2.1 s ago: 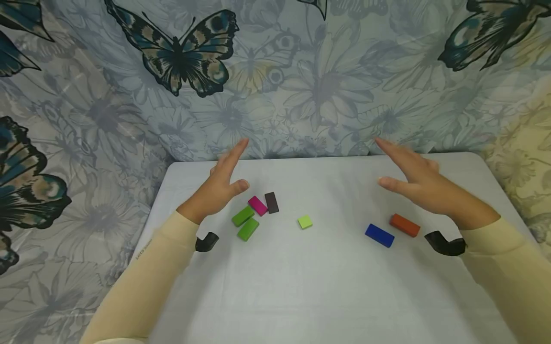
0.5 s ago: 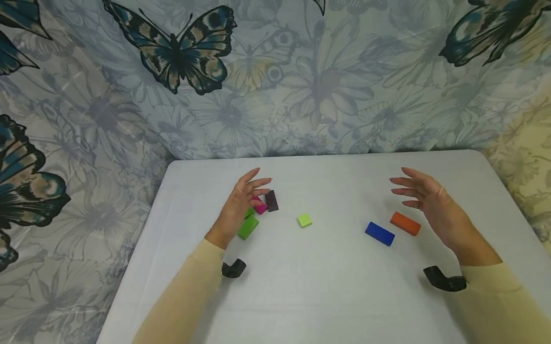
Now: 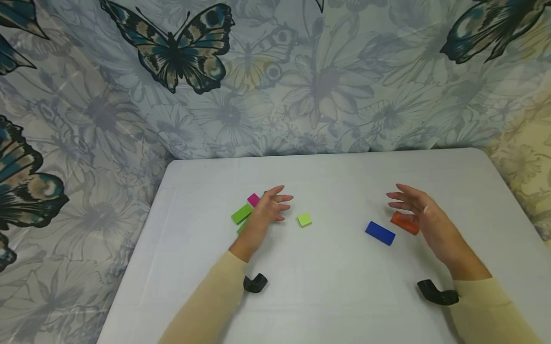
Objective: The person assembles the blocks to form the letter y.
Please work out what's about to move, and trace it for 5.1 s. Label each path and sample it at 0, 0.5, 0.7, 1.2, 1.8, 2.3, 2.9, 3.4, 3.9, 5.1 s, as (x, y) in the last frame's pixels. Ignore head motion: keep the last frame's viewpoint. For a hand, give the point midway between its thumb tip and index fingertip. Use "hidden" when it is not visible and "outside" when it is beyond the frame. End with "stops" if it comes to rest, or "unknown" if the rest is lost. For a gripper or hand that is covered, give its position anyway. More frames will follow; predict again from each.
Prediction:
small lime square block: (304, 220) (304, 220) (304, 220) (305, 219) (304, 219) (305, 220) (303, 215) (301, 209) (308, 202) (312, 209)
blue rectangular block: (381, 233) (381, 233) (379, 232) (378, 234) (377, 234) (377, 233) (374, 227) (362, 211) (350, 195) (330, 201)
left hand: (290, 194) (306, 212) (307, 218) (309, 221) (310, 222) (313, 222) (310, 217) (310, 211) (315, 204) (316, 212)
right hand: (415, 195) (399, 216) (390, 226) (383, 237) (383, 238) (382, 237) (379, 230) (367, 213) (356, 197) (343, 198)

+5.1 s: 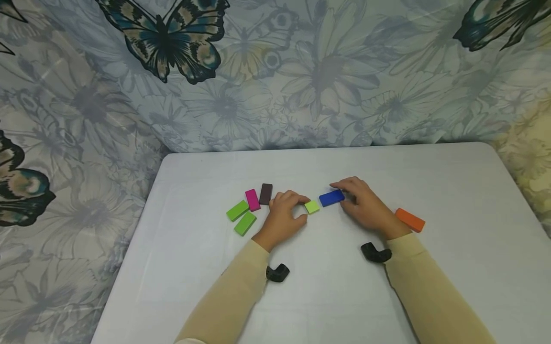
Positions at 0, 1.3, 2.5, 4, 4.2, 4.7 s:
left hand: (316, 208) (318, 208) (321, 210) (336, 231) (336, 230) unknown
right hand: (344, 194) (340, 195) (342, 193) (398, 192) (414, 192) (432, 199)

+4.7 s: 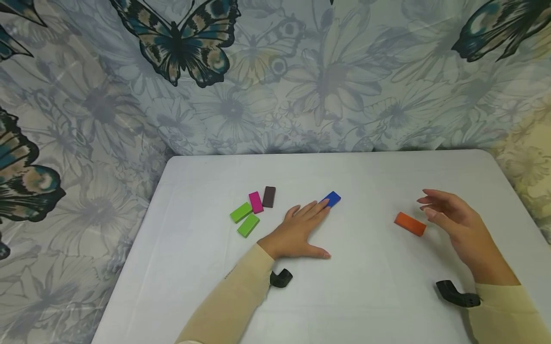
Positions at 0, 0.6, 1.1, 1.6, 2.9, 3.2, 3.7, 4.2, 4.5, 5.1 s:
orange rectangular block: (410, 224) (410, 224) (411, 224) (410, 224) (414, 216) (413, 213) (405, 200) (390, 189) (382, 186) (361, 187)
right hand: (433, 202) (430, 218) (422, 227) (420, 228) (424, 220) (423, 216) (416, 202) (400, 190) (392, 188) (370, 188)

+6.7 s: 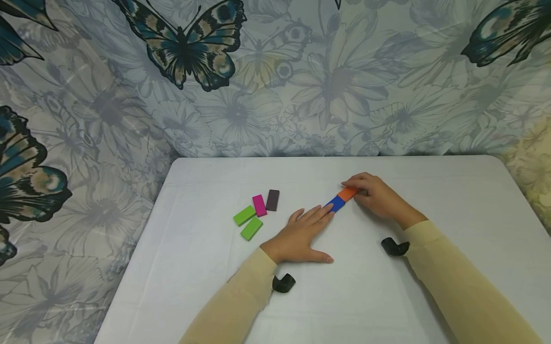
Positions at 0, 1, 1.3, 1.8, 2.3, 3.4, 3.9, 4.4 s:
right hand: (358, 190) (359, 192) (358, 193) (360, 191) (365, 193) (363, 204) (338, 224) (335, 230)

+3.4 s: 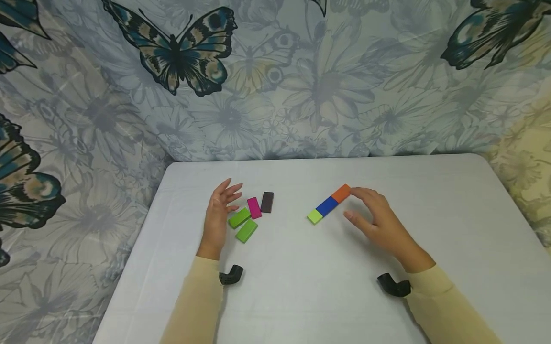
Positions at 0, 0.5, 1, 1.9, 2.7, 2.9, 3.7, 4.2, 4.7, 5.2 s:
green rectangular block: (239, 218) (239, 218) (239, 218) (235, 211) (234, 207) (233, 205) (235, 202) (237, 201) (240, 199) (246, 196)
left hand: (232, 187) (225, 192) (238, 200) (245, 208) (243, 205) (242, 204) (244, 201) (245, 200) (248, 197) (253, 196)
right hand: (354, 203) (331, 223) (328, 229) (326, 234) stops

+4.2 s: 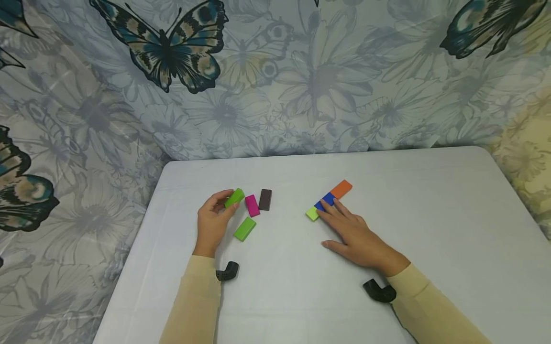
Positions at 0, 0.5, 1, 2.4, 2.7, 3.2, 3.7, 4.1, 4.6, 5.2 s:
green rectangular block: (234, 199) (236, 197) (243, 194) (279, 189) (285, 193) (295, 196) (296, 201) (296, 198) (299, 195) (306, 196)
left hand: (242, 198) (244, 195) (250, 194) (288, 188) (295, 192) (305, 194) (304, 198) (305, 198) (307, 195) (312, 196)

